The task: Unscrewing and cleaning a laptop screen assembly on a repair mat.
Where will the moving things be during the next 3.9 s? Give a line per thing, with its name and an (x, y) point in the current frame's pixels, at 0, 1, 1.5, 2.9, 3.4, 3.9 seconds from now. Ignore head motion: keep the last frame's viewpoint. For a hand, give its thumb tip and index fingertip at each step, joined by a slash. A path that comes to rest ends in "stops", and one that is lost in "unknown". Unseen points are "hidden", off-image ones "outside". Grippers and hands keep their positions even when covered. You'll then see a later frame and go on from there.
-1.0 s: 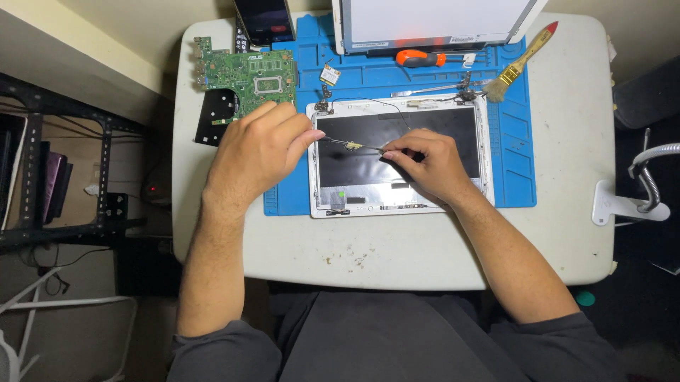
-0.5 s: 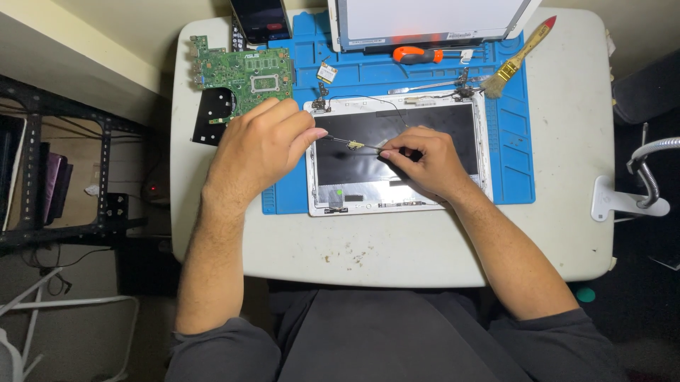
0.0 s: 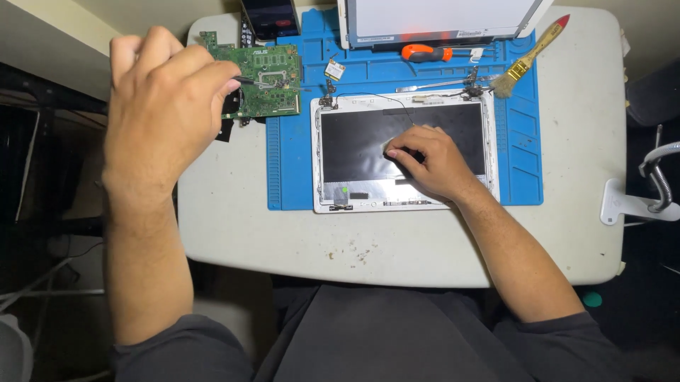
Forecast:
thin black display cable with tape: (266, 84) (302, 96) (303, 96) (303, 96) (315, 93) (318, 91)
left hand: (240, 80)/(232, 78) (288, 80)/(269, 78) (288, 80)/(274, 75) (287, 79)/(275, 73) (278, 59)/(278, 87) (290, 64)/(282, 89)

